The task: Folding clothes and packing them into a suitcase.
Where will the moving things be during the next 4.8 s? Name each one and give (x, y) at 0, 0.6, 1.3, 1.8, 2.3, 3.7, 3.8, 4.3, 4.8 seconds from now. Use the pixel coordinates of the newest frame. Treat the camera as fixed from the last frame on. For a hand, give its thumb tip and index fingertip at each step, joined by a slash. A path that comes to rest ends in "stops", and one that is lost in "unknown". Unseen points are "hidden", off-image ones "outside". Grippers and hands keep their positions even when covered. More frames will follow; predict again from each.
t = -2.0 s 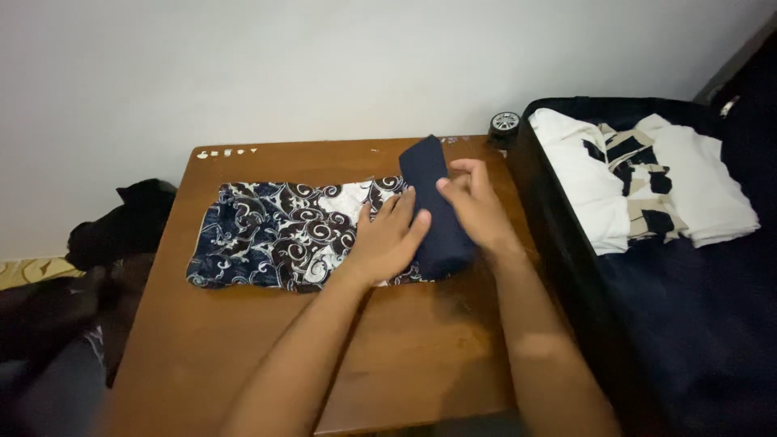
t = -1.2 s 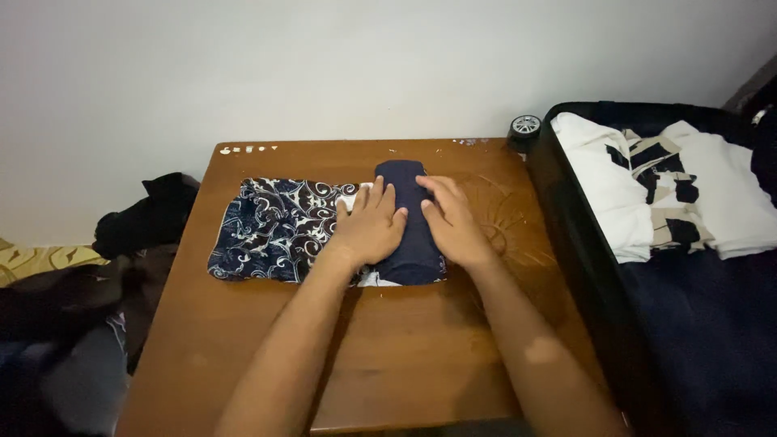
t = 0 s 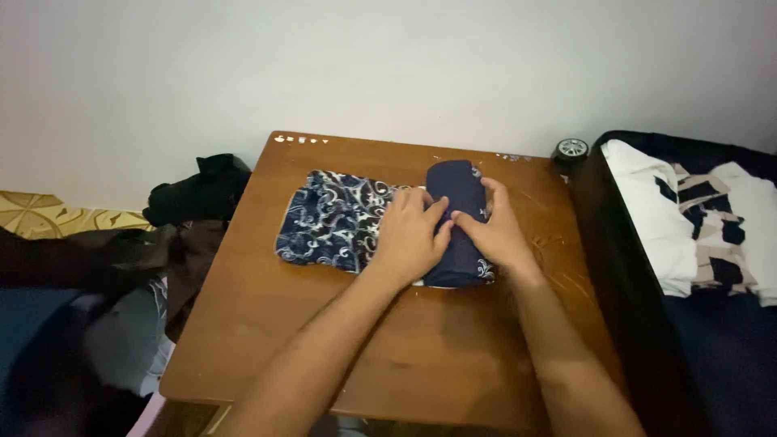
navy and white patterned shorts: (388, 227) (372, 231) (378, 227) (388, 231) (396, 227) (381, 204) (388, 205) stops
left hand: (450, 226)/(446, 199) (401, 194)/(393, 190) (379, 219)/(382, 189) (401, 231)/(407, 212) (385, 226)/(382, 193) (351, 178)/(394, 185) (356, 181)/(400, 188) (388, 201)/(399, 196) (388, 208)/(389, 190)
right hand: (456, 212)/(479, 179) (407, 196)/(415, 173) (408, 204)/(428, 177) (409, 215)/(438, 181) (421, 212)/(429, 181) (406, 202)/(408, 159) (423, 203)/(415, 159) (390, 215)/(448, 160) (428, 187)/(410, 180)

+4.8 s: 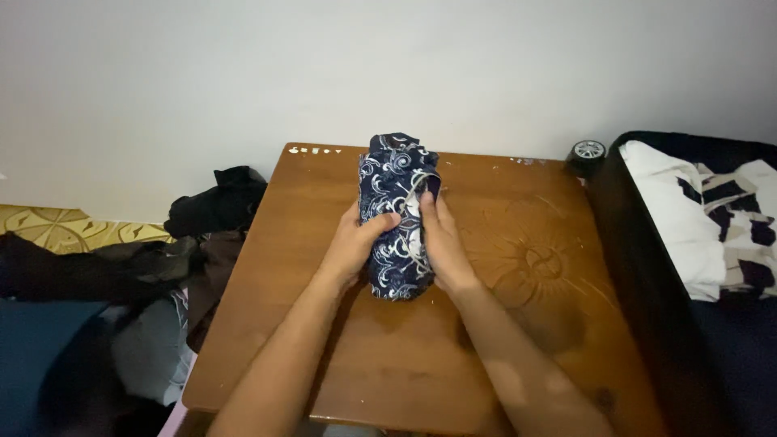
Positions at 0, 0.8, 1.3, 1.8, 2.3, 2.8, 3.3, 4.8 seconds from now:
navy and white patterned shorts: (397, 218) (399, 210) (530, 168) outside outside outside outside outside
left hand: (394, 217)/(394, 199) (395, 204)/(357, 171) (505, 173)/(489, 135) outside outside outside outside outside
right hand: (432, 195)/(415, 188) (409, 201)/(438, 171) (550, 137)/(565, 123) outside outside outside outside outside

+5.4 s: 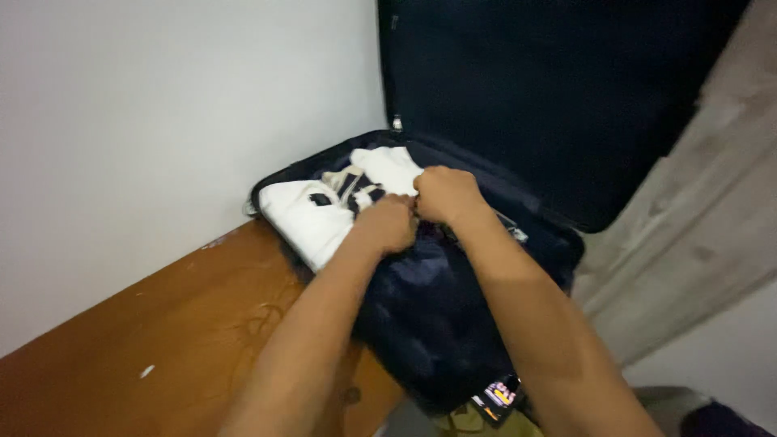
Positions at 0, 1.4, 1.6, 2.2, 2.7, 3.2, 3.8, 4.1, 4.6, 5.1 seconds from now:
navy and white patterned shorts: (447, 226) hidden hidden hidden hidden hidden hidden hidden (167, 345) (167, 345)
left hand: (414, 221)/(410, 208) outside outside outside outside outside outside outside outside outside
right hand: (426, 200)/(427, 194) outside outside outside outside outside outside outside outside outside

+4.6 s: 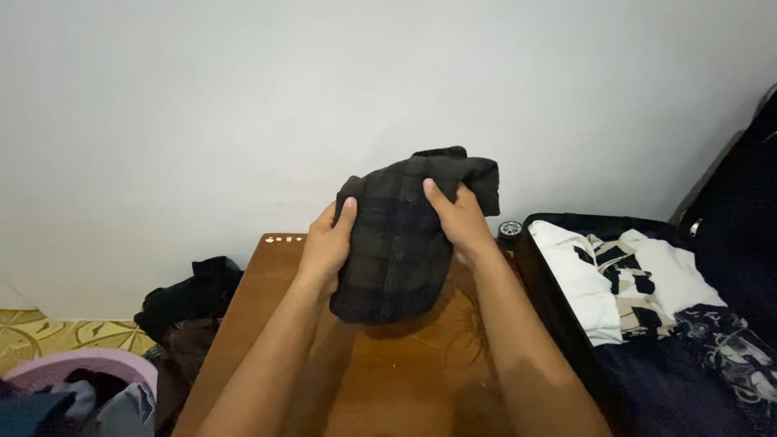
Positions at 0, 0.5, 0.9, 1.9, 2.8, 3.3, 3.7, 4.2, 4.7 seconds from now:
dark plaid shirt: (401, 231) (402, 243) (412, 231) (426, 213) (369, 198) (484, 113) (378, 273) (343, 293) (358, 302)
left hand: (351, 197)/(361, 197) (341, 196)/(388, 204) (388, 229)/(392, 206) (398, 186)/(370, 159) (344, 96)/(368, 100) outside (250, 235)/(268, 222) (170, 284)/(189, 288) (409, 302)/(372, 249)
right hand: (426, 181)/(422, 180) (427, 199)/(422, 186) (442, 207)/(437, 192) (446, 190)/(443, 174) (391, 306)/(393, 279) (529, 207)/(538, 196) (433, 316)/(421, 279) (396, 302)/(402, 273) (425, 287)/(425, 261)

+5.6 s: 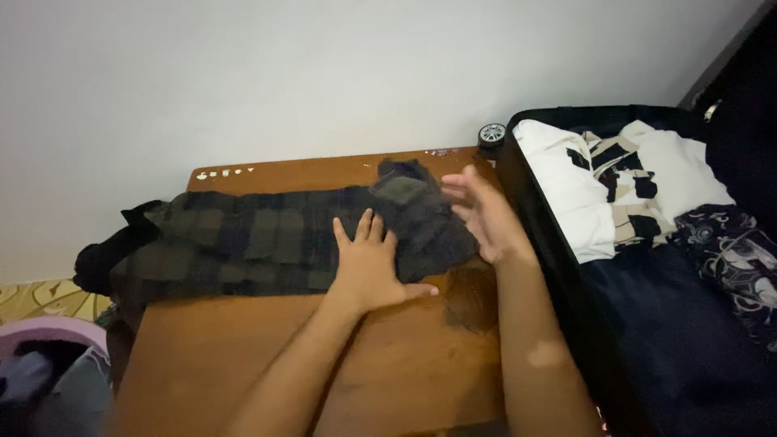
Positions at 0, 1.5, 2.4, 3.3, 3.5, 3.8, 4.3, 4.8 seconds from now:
left hand: (434, 292)/(393, 221) (458, 278)/(429, 201) (453, 261)/(423, 228) (460, 274)/(424, 246) (463, 272)/(454, 220) (465, 274)/(452, 205) (479, 276)/(448, 213) (437, 205)/(407, 175)
right hand: (473, 169)/(443, 180) (480, 199)/(481, 185) (474, 173)/(455, 195) (457, 191)/(487, 177) (451, 194)/(478, 178) (468, 200)/(494, 183) (459, 214)/(476, 186) (456, 190)/(441, 177)

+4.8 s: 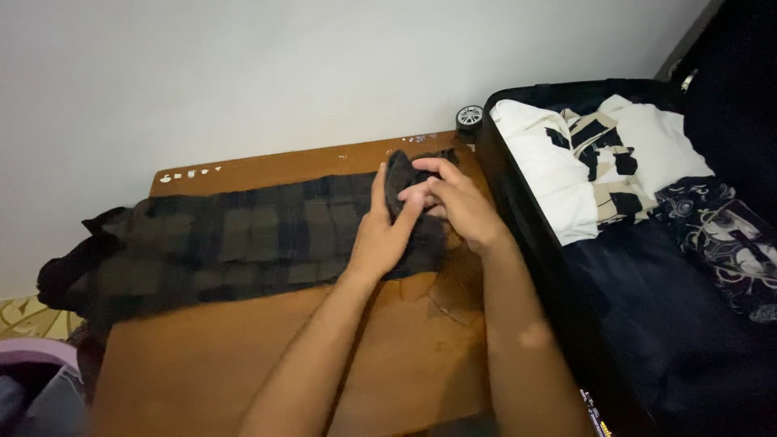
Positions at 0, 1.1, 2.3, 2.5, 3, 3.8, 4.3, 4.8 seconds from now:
dark plaid shirt: (273, 240) (259, 244) (257, 245) (257, 246) (259, 246) (263, 241) (246, 240) (245, 244)
left hand: (411, 196)/(380, 167) (386, 224)/(364, 184) (394, 254)/(379, 197) (393, 237)/(372, 191) (378, 226)/(366, 191) (398, 223)/(380, 181) (381, 227)/(357, 163) (375, 209)/(369, 187)
right hand: (431, 179)/(414, 167) (400, 197)/(381, 171) (408, 186)/(403, 165) (407, 191)/(396, 188) (393, 192)/(400, 186) (417, 187)/(404, 165) (394, 194)/(387, 168) (395, 196)/(397, 159)

